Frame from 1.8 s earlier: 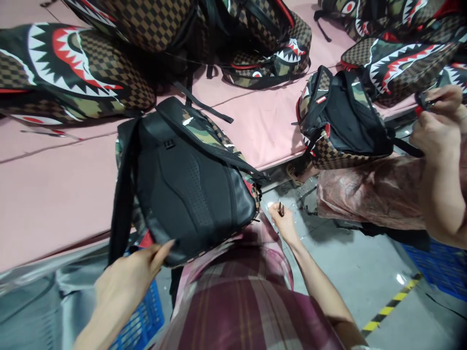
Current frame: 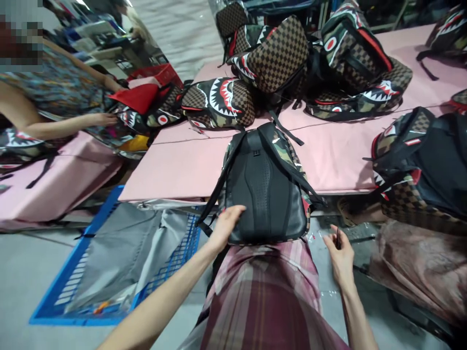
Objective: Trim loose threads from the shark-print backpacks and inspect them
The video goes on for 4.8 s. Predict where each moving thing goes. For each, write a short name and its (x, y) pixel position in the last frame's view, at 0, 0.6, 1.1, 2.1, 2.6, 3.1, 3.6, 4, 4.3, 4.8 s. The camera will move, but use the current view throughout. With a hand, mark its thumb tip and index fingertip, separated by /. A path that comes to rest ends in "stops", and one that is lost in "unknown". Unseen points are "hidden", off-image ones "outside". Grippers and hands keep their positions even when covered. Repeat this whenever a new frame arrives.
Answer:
shark-print backpack: (264, 187) (254, 188) (252, 188) (248, 189) (236, 189) (246, 191) (244, 192) (237, 197) (242, 197) (232, 185)
small black thread snips: (338, 238) (317, 219) (231, 195) (238, 185) (242, 180) (273, 182) (268, 187) (244, 165) (244, 157) (244, 145)
left hand: (248, 213)/(250, 217) (224, 212)/(226, 212) (215, 197)/(219, 198) (211, 197)/(216, 198) (206, 212)/(206, 224) (234, 225)/(237, 228) (224, 216)/(229, 214) (222, 179)/(229, 178) (231, 153)/(236, 153) (222, 151)/(228, 149)
right hand: (323, 234)/(328, 226) (305, 214)/(312, 209) (232, 198)/(235, 193) (220, 194)/(224, 196) (243, 180)/(246, 179) (271, 181)/(273, 179) (266, 184)/(267, 182) (244, 166)/(243, 164) (260, 146)/(263, 150) (243, 147)/(244, 141)

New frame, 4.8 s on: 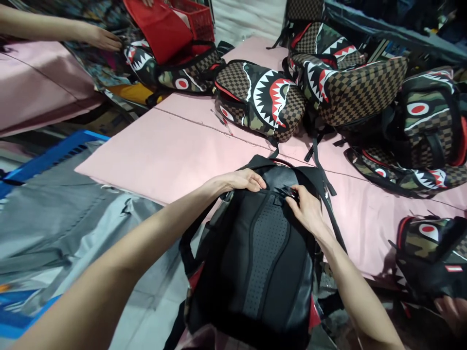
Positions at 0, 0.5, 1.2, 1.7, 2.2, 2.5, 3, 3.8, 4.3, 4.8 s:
small black thread snips: (288, 193) (267, 187) hidden hidden (268, 180) (282, 185) (267, 189) (272, 191) (261, 189) (262, 188)
left hand: (260, 192)/(265, 188) (255, 196)/(269, 183) (253, 198)/(266, 185) (253, 198)/(265, 186) (255, 198)/(265, 188) (263, 183)/(262, 186) (259, 185)/(263, 185) (254, 182)/(252, 187) stops
right hand: (288, 198)/(289, 187) (271, 190)/(267, 187) (266, 188)/(263, 187) (264, 186)/(260, 187) (271, 182)/(267, 178) (273, 188)/(274, 177) (273, 190)/(262, 185) (271, 193)/(274, 187) (261, 190)/(264, 189) (262, 188)/(265, 190)

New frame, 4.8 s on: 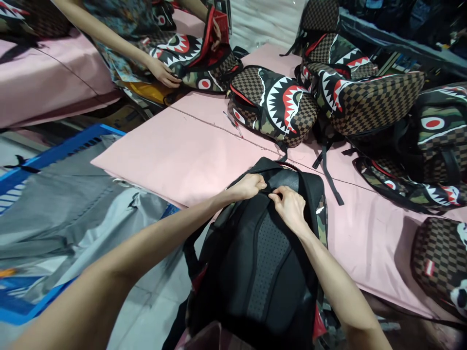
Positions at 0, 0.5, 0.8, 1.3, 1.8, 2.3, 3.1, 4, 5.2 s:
shark-print backpack: (263, 253) (265, 255) (268, 257) (269, 268) (271, 272) (267, 272) (265, 270) (266, 282) (283, 273)
small black thread snips: (272, 193) (309, 200) (311, 226) (297, 259) (294, 277) hidden hidden hidden (377, 218)
left hand: (265, 184)/(260, 189) (272, 164)/(269, 184) (278, 213)/(277, 212) (288, 227)/(275, 228) (277, 226)/(273, 230) (269, 237)/(270, 238) (271, 240)/(273, 232) (280, 237)/(271, 252) (298, 217)/(296, 217)
right hand: (272, 193)/(274, 195) (305, 201)/(301, 199) (304, 226)/(305, 225) (298, 248)/(296, 246) (300, 264)/(292, 256) (292, 247)/(291, 241) (291, 229)/(289, 231) (299, 236)/(297, 236) (380, 213)/(368, 212)

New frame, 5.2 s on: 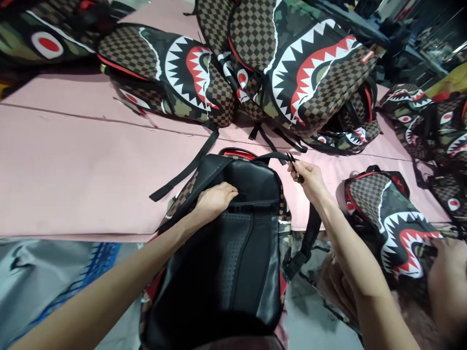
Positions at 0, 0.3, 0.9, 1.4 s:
small black thread snips: (295, 167) (296, 173) (323, 190) (308, 234)
left hand: (235, 193)/(236, 194) (236, 180)/(232, 185) (174, 217)/(183, 200) (98, 242)/(83, 208)
right hand: (294, 162)/(288, 165) (298, 164)/(290, 170) (316, 196)/(307, 189) (298, 238)/(297, 225)

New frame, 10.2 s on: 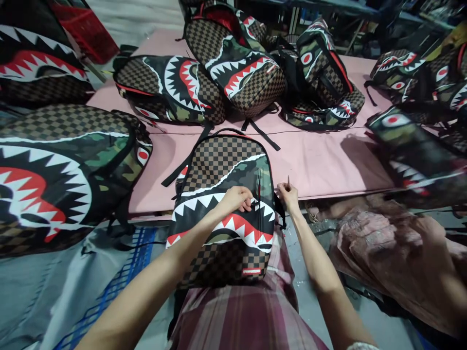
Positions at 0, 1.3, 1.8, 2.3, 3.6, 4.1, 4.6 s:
shark-print backpack: (223, 209) (221, 212) (212, 209) (215, 207) (217, 216) (219, 215) (208, 217)
left hand: (249, 196)/(253, 199) (250, 198)/(245, 203) (237, 215)/(229, 224) (246, 203)/(238, 208) (258, 283)/(266, 286) (181, 166)/(188, 171) (162, 193)/(163, 203)
right hand: (278, 185)/(278, 186) (249, 189)/(242, 181) unknown

